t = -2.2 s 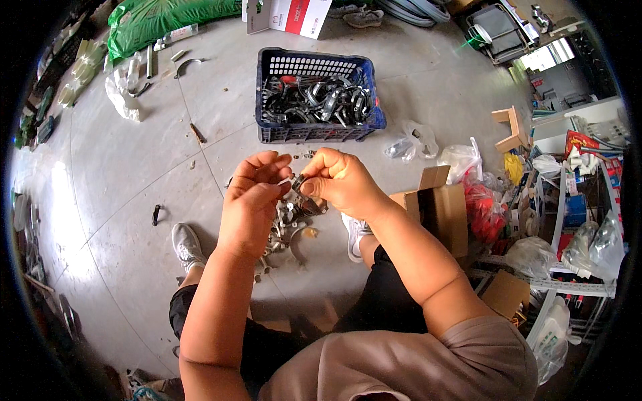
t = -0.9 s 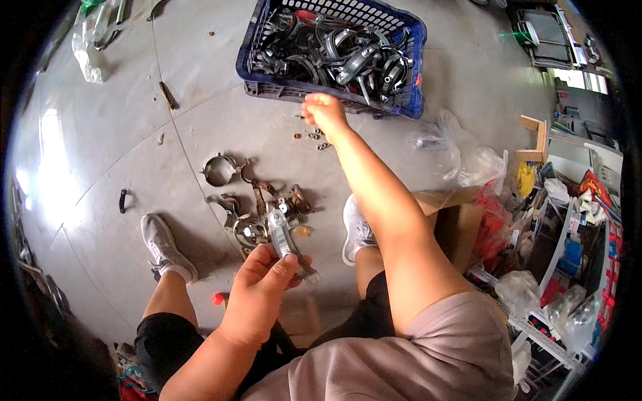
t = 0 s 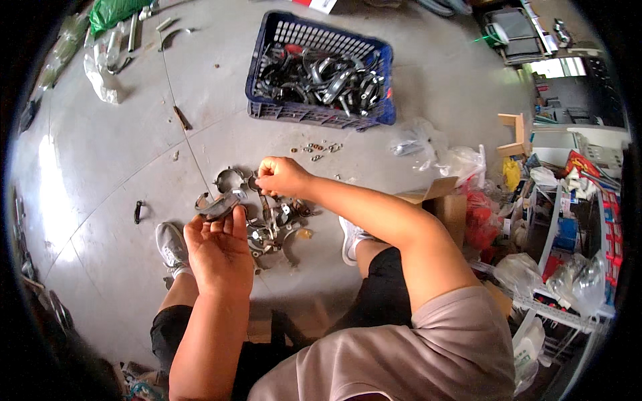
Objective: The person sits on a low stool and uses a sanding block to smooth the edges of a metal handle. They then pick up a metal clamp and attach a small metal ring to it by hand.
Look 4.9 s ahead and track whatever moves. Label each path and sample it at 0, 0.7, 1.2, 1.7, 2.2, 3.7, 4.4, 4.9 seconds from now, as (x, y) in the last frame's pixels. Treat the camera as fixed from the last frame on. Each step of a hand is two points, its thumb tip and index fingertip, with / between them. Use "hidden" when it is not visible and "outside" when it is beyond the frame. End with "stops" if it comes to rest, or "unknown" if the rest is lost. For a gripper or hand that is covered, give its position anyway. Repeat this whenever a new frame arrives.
curved metal half clamp: (220, 209) (301, 255) (311, 250) (307, 243) (306, 247) hidden (288, 249) (303, 233)
small metal screw: (255, 177) (332, 223) (329, 240) (318, 244) hidden hidden hidden (301, 208)
left hand: (198, 214)/(213, 206) (264, 256)/(289, 265) (312, 266)/(302, 232) (312, 261)/(300, 229) (311, 261)/(304, 236) unknown
right hand: (262, 182)/(264, 179) (334, 231)/(343, 222) (334, 246)/(339, 238) (324, 253)/(326, 246) (315, 241)/(334, 236) (319, 201)/(318, 201) (297, 193)/(289, 188) (305, 206)/(299, 204)

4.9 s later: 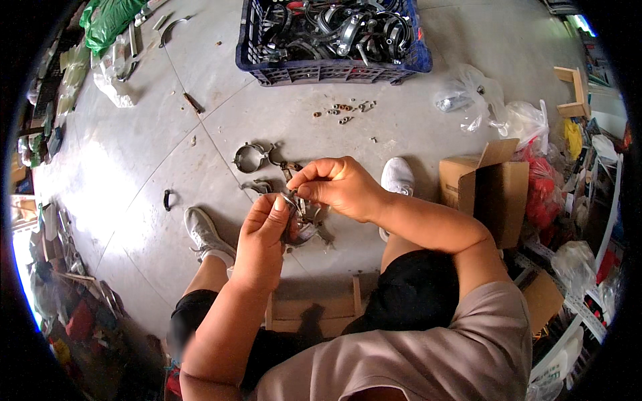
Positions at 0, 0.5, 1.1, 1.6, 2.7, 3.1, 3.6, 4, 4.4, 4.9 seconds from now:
curved metal half clamp: (292, 227) (297, 230) (302, 231) (300, 236) (302, 241) (301, 242) (301, 244) (303, 243) (304, 240) (295, 207)
small metal screw: (293, 192) (296, 195) (302, 203) (303, 203) (306, 206) (307, 201) (309, 200) (311, 200) hidden hidden
left hand: (280, 197)/(292, 202) (286, 200)/(297, 205) (295, 205)/(303, 209) (294, 205)/(304, 212) (293, 206)/(300, 213) (293, 205)/(299, 213) (296, 208)/(302, 214) (298, 208)/(304, 214) (294, 209)/(301, 218) (272, 198)/(290, 193)
right hand: (297, 191)/(290, 188) (302, 195)/(296, 191) (307, 199)/(308, 198) (310, 204)/(308, 203) (309, 212)/(309, 203) (316, 212)/(311, 199) (331, 200)/(312, 194) (331, 199)/(316, 191) (325, 203)/(308, 199) (302, 238)/(288, 187)

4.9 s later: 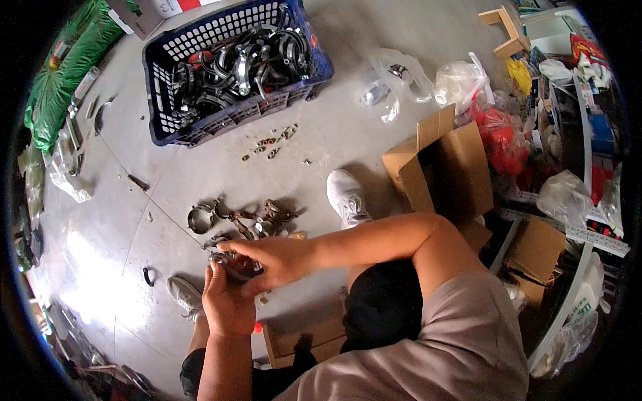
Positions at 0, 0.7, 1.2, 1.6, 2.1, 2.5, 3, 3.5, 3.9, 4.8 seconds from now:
curved metal half clamp: (234, 264) (227, 195) (243, 171) (349, 102) (374, 111) (421, 149) (394, 136) (391, 96) (411, 117) (366, 117)
clear plastic bag with clamp parts: (398, 82) (398, 82) (398, 82) (398, 82) (398, 82) (392, 78) (373, 108) (355, 120) (359, 119) (372, 127)
left hand: (212, 262)/(227, 252) (213, 255)/(217, 253) (219, 266)/(223, 265) (226, 260)/(234, 259) (286, 201)/(286, 196) (382, 115)/(369, 115) (342, 137)/(331, 114) (314, 181)/(294, 129) (315, 177)/(290, 120) (314, 171)/(294, 116)
right hand: (247, 290)/(222, 248) (241, 204)/(235, 193) (241, 178)/(243, 178) (347, 111)/(377, 87) (372, 116)/(367, 116) (418, 140)/(410, 132) (389, 136)/(375, 135) (391, 105)/(386, 97) (405, 118)/(395, 106) (362, 123)/(374, 106)

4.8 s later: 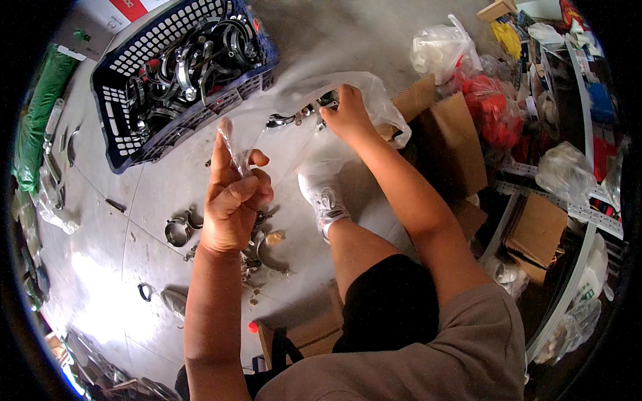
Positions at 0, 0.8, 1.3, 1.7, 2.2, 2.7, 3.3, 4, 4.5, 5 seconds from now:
curved metal half clamp: (330, 100) (308, 107) hidden hidden hidden hidden hidden hidden hidden hidden
hinged metal ring clamp: (179, 232) (179, 232) (179, 232) (179, 232) (179, 228) (155, 372) (184, 389) (162, 362) (155, 358) (167, 367)
clear plastic bag with clamp parts: (321, 120) (289, 122) (330, 106) (329, 105) (303, 120) (245, 267) stops
left hand: (252, 189)/(227, 123) (244, 205)/(230, 149) (223, 250)/(222, 244) (188, 247)/(172, 227) (191, 242)/(164, 226) (208, 389)/(121, 367) (166, 400)/(153, 378) (142, 383)/(133, 363) (137, 375)/(128, 357) (143, 376)/(137, 371)
right hand: (325, 107)/(338, 86) (315, 111)/(309, 105) (321, 129)/(310, 119) (320, 130)/(316, 123) (311, 138)/(306, 128) (169, 388)/(132, 367) outside/(147, 376) (153, 366)/(131, 329) (152, 368)/(123, 329) (149, 361)/(113, 331)

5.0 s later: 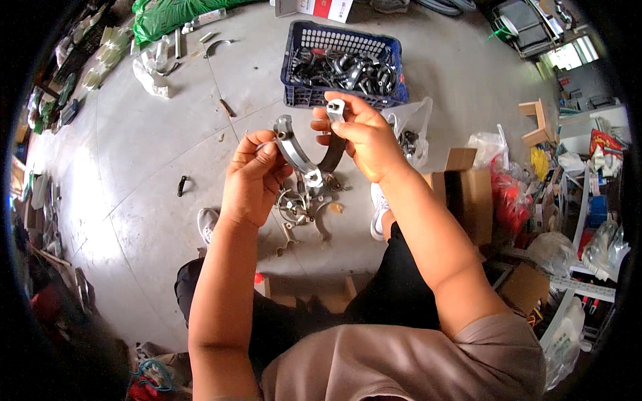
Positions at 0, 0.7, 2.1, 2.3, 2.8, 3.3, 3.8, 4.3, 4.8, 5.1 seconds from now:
hinged metal ring clamp: (310, 152) (303, 145) (317, 140) (304, 148) (297, 181) (299, 159) (304, 178) (268, 159) (264, 151) (288, 143)
left hand: (270, 145)/(271, 138) (262, 137)/(277, 126) (305, 152)/(308, 141) (295, 150)/(307, 155) (305, 156)/(318, 165) (304, 157)/(311, 163) (301, 153)/(316, 157) (245, 131)/(263, 123) (240, 132)/(253, 124) (271, 144)/(277, 135)
right hand: (335, 124)/(327, 97) (331, 122)/(329, 88) (334, 138)/(343, 130) (329, 140)/(342, 135) (329, 148)/(354, 141) (317, 145)/(343, 147) (321, 133)/(330, 122) (309, 164)/(328, 201) (319, 124)/(304, 147) (304, 141)/(305, 145)

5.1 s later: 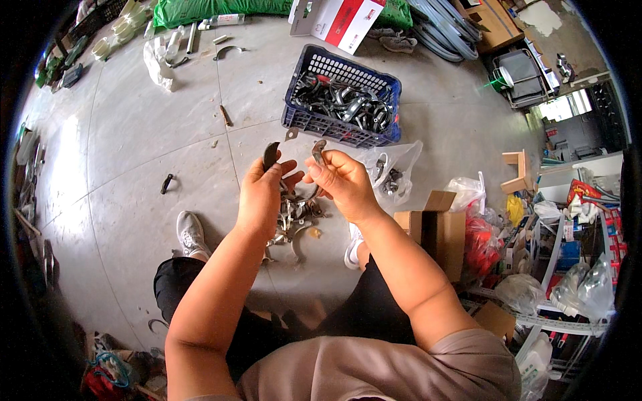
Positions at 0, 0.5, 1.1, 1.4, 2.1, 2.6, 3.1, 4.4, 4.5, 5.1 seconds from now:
hinged metal ring clamp: (294, 165) (304, 168) (321, 176) (323, 180) (318, 176) (317, 177) (296, 177) (291, 181) (301, 184) (295, 182)
left hand: (275, 163)/(281, 155) (290, 170)/(288, 148) (300, 166)/(313, 161) (309, 174)/(317, 173) (333, 215)/(297, 153) (296, 171)/(290, 160) (289, 182)/(287, 179) (292, 179)/(291, 175) (296, 173)/(297, 173) (289, 171)/(292, 176)
right hand: (311, 167)/(310, 171) (326, 171)/(319, 167) (348, 151)/(325, 155) (345, 144)/(325, 159) (343, 148)/(335, 154) (342, 164)/(337, 157) (311, 182)/(313, 161) (306, 182)/(304, 163) stops

